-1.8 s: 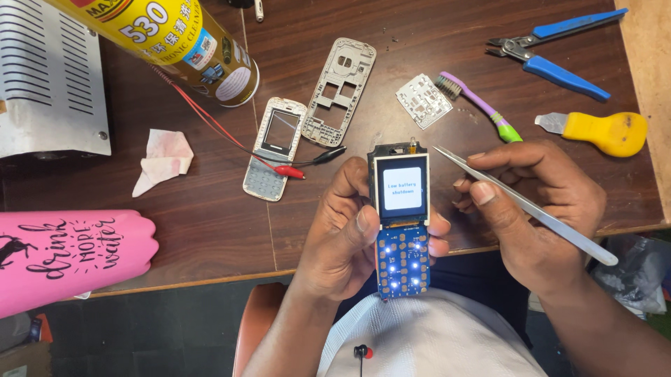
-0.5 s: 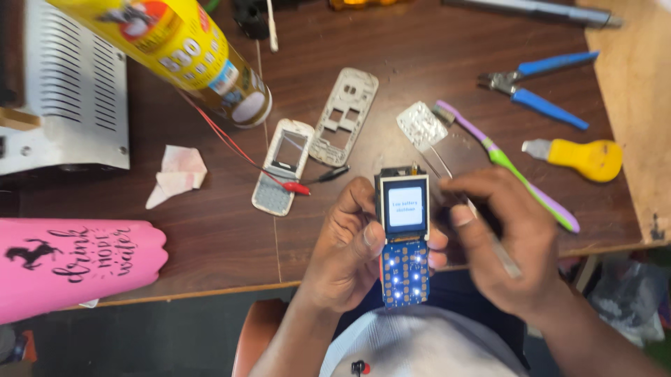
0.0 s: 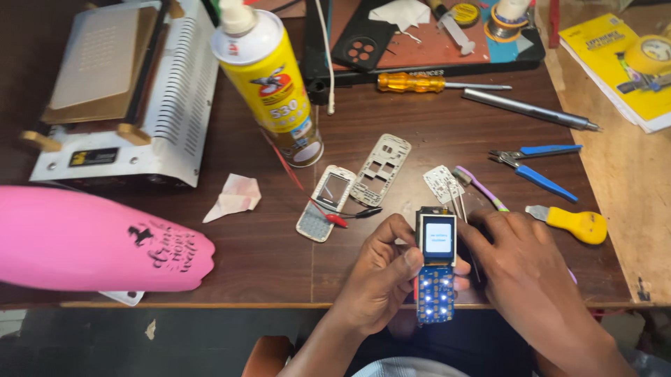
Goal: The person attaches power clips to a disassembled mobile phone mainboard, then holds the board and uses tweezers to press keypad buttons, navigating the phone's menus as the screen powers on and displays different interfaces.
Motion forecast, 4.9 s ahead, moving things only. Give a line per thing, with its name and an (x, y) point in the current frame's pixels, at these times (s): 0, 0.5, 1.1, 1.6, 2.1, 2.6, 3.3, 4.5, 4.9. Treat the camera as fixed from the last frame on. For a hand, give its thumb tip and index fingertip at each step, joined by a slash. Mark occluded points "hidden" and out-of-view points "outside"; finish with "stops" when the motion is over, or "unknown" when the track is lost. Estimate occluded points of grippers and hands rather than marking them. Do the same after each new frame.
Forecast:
blue phone mainboard with screen: (436, 264) (394, 262) (288, 254) (270, 292) (248, 315) (260, 327) (176, 161) (100, 228) (92, 260)
metal tweezers: (468, 232) (453, 243) stops
green retractable charging cable: hidden outside outside (234, 8) (244, 8) (344, 65) (372, 23) (317, 53) (324, 54)
left hand: (417, 248)/(412, 248) (371, 251)/(375, 240) (252, 254)/(277, 218) (227, 291)/(247, 263) (198, 328)/(234, 282) (201, 339)/(241, 280) (105, 182)/(154, 137) (38, 294)/(63, 234) (36, 343)/(19, 269)
right hand: (489, 271)/(458, 221) (421, 161)/(394, 126) outside outside outside (414, 151)/(363, 122) (379, 224)/(354, 218) (309, 211)/(301, 217) (311, 207)/(305, 212)

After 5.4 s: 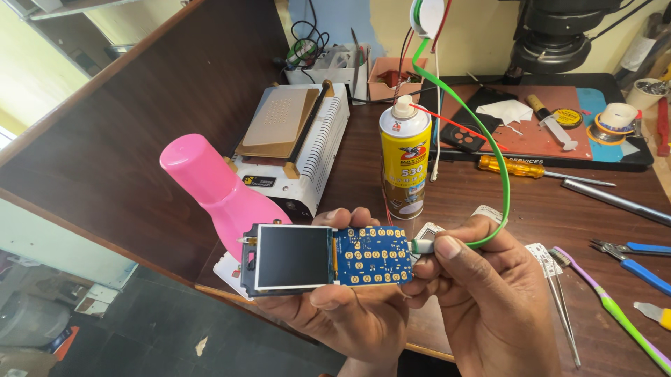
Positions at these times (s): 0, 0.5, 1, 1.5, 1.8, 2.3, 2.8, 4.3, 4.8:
blue phone mainboard with screen: (330, 258) (332, 251) (361, 136) (465, 32) (551, 50) (595, 66) (555, 63) (536, 66) (556, 76)
green retractable charging cable: (490, 139) (487, 139) (496, 141) (504, 176) (505, 143) (466, 56) (520, 154) (482, 137) (435, 39)
left hand: (321, 300)/(264, 248) (325, 289)/(276, 246) (332, 152)/(325, 135) (419, 11)/(421, 13) (521, 23)/(518, 23) (564, 39)/(574, 29) (516, 49)/(522, 37) (503, 38)/(503, 35) (512, 51)/(523, 38)
right hand: (455, 244)/(449, 244) (452, 240)/(445, 238) (503, 262)/(473, 255) (509, 213)/(510, 210) (522, 156)/(519, 150) (667, 74)/(666, 59) (614, 114)/(612, 76) unknown

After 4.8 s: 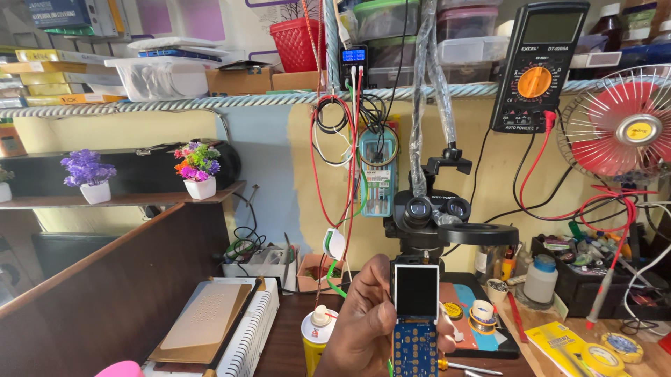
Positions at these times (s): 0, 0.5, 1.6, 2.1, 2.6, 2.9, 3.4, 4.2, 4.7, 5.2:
blue phone mainboard with screen: (415, 320) (419, 316) (429, 317) (432, 319) (434, 321) (436, 321) stops
metal tweezers: hidden (522, 364) (479, 374) outside outside outside outside outside stops
green retractable charging cable: (338, 290) (345, 288) (354, 295) (357, 296) (406, 375) outside outside stops
left hand: (384, 306)/(393, 289) (388, 301)/(394, 286) (400, 303)/(403, 288) (401, 304)/(409, 284) (403, 310)/(409, 289) (407, 306)/(406, 298) stops

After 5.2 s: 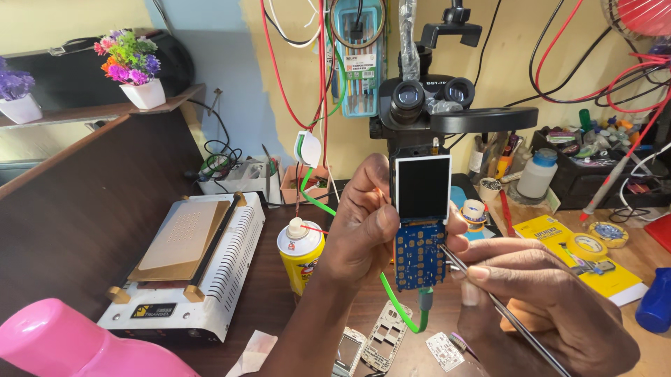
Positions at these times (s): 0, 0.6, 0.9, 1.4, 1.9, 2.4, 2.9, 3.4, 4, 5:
blue phone mainboard with screen: (421, 221) (419, 204) (419, 200) (417, 196) (414, 190) stops
metal tweezers: (512, 318) (515, 302) (521, 303) (523, 298) (512, 279) (514, 284) stops
green retractable charging cable: (388, 289) (385, 278) (387, 278) (388, 275) (386, 268) stops
left hand: (386, 212)/(386, 204) (388, 190)/(391, 187) (387, 187)/(393, 186) (388, 181)/(392, 181) (383, 177)/(389, 176) (382, 180)/(388, 179) (382, 181)/(388, 179) stops
right hand: (466, 278)/(481, 272) (459, 258)/(475, 251) (457, 257)/(472, 246) (458, 251)/(470, 240) (454, 239)/(460, 230) (454, 243)/(464, 237) (454, 244)/(465, 231) (452, 239)/(463, 234) (452, 248)/(460, 233) (451, 248)/(460, 232)

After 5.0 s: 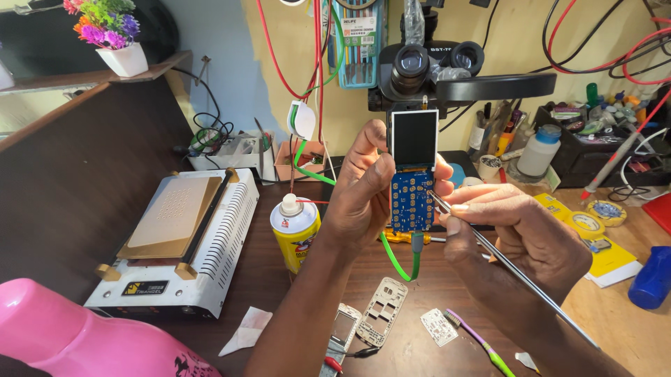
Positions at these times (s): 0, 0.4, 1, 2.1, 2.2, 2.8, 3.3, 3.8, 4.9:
metal tweezers: (514, 269) (514, 269) (567, 276) hidden hidden (469, 368) (512, 326) (522, 307) (576, 298)
right hand: (452, 230)/(462, 213) (451, 229)/(461, 216) (495, 218)/(510, 215) (517, 350)/(499, 325) (509, 357)/(496, 335) (515, 376)/(508, 360) (446, 305)/(458, 266) (451, 273)/(465, 235) (524, 253)/(524, 241)

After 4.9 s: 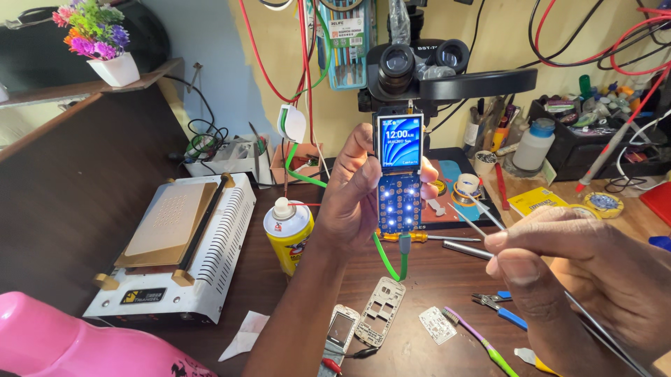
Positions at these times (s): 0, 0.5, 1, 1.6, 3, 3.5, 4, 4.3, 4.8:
metal tweezers: (563, 294) (560, 291) (557, 288) (555, 290) (545, 287) stops
right hand: (511, 250)/(511, 238) (505, 248)/(508, 236) (502, 248)/(506, 236) (502, 251)/(506, 239) (490, 245)/(495, 238) (490, 241)/(494, 235) (486, 242)/(490, 238) stops

